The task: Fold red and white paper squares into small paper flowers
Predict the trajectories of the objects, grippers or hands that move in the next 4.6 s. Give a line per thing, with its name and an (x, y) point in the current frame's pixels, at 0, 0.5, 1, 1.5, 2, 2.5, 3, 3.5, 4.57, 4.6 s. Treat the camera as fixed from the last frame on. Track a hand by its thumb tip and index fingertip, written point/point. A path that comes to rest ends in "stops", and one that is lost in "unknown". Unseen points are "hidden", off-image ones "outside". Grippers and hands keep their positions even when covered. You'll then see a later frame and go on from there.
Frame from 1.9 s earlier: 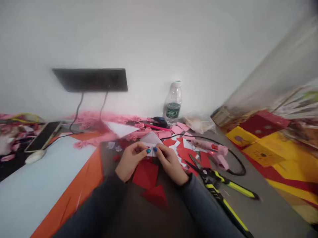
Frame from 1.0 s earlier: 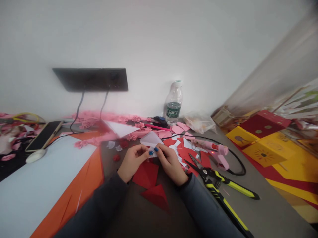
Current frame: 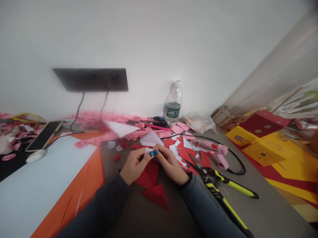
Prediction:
left hand: (153, 152)/(153, 161) (150, 147)/(151, 150) (149, 146)/(151, 148) (150, 147)/(152, 147) (155, 154)/(155, 150) (151, 148)/(153, 148) (153, 151)/(153, 149) (152, 149)/(152, 150) (147, 149)/(150, 144) (147, 149)/(149, 144)
right hand: (154, 150)/(156, 159) (152, 151)/(151, 144) (151, 151)/(149, 146) (152, 151)/(150, 150) (155, 147)/(157, 151) (153, 149)/(153, 149) (154, 149)/(155, 151) (153, 149)/(154, 149) (151, 151)/(154, 158) (152, 150)/(155, 157)

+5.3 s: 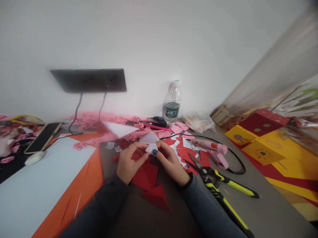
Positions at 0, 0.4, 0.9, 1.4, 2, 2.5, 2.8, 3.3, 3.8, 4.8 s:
small white folded paper: (151, 148) (151, 150) (152, 150) (152, 151) (150, 156) (150, 154) (150, 148) stops
left hand: (149, 152)/(148, 148) (147, 150)/(148, 151) (150, 152)/(151, 150) (149, 151)/(148, 151) (150, 150)/(144, 147) (149, 149)/(145, 145) (151, 152)/(151, 148) (150, 148)/(149, 146) (153, 150)/(153, 148) (152, 150)/(154, 150)
right hand: (154, 149)/(157, 155) (152, 150)/(154, 154) (153, 149)/(154, 156) (151, 150)/(153, 155) (149, 152)/(151, 157) (150, 150)/(152, 154) (152, 148)/(154, 151) (154, 148)/(155, 149) (155, 147)/(155, 148) (153, 148)/(154, 152)

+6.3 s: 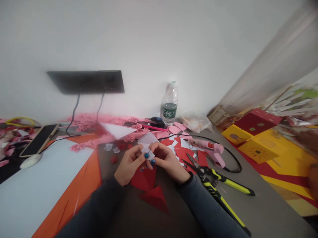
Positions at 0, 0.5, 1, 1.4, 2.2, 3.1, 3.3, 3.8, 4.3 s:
small white folded paper: (148, 153) (150, 160) (150, 156) (151, 156) (150, 150) stops
left hand: (149, 152)/(146, 158) (150, 160)/(150, 162) (151, 156)/(150, 163) (151, 154)/(151, 163) (149, 155)/(147, 145) (148, 153)/(146, 144) (148, 153)/(150, 142) (148, 153)/(146, 148) (147, 153)/(150, 148)
right hand: (152, 160)/(152, 154) (154, 167)/(150, 157) (152, 168)/(147, 151) (152, 167)/(147, 152) (149, 153)/(149, 146) (148, 155)/(149, 146) (148, 155)/(150, 146) (148, 155)/(151, 147) (151, 153)/(156, 149)

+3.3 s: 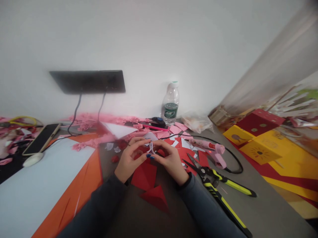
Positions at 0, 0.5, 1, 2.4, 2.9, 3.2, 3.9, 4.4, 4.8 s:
left hand: (148, 153)/(151, 142) (149, 153)/(147, 147) (147, 153)/(150, 148) (150, 150)/(150, 151) (151, 151)/(152, 151) (150, 150)/(152, 148) (149, 149)/(151, 148) (149, 150)/(150, 151) (149, 150)/(147, 155)
right hand: (149, 155)/(150, 146) (149, 155)/(152, 146) (151, 153)/(157, 149) (153, 148)/(153, 149) (153, 148)/(152, 146) (155, 147)/(150, 146) (155, 150)/(151, 153) (153, 150)/(152, 150) (150, 151)/(151, 155)

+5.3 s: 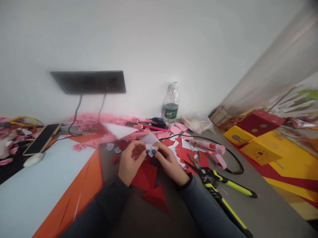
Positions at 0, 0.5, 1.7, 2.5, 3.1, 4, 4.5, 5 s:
left hand: (147, 150)/(145, 147) (146, 150)/(149, 145) (146, 151)/(150, 152) (150, 151)/(148, 150) (150, 154)/(147, 150) (151, 154)/(149, 153) (148, 155)/(149, 154) (153, 155)/(151, 156)
right hand: (153, 149)/(156, 157) (150, 151)/(146, 155) (152, 149)/(153, 158) (150, 151)/(151, 160) (150, 150)/(153, 159) (152, 149)/(154, 153) (150, 152)/(151, 155) (151, 149)/(151, 152)

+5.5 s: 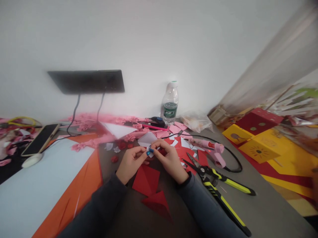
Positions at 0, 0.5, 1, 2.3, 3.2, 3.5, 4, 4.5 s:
left hand: (153, 153)/(151, 155) (152, 152)/(149, 154) (151, 154)/(149, 154) (150, 149)/(146, 151) (149, 150)/(147, 147) (147, 149)/(145, 148) (148, 149)/(146, 149) (147, 149)/(148, 149)
right hand: (151, 148)/(152, 151) (153, 150)/(149, 152) (156, 153)/(149, 156) (152, 148)/(148, 147) stops

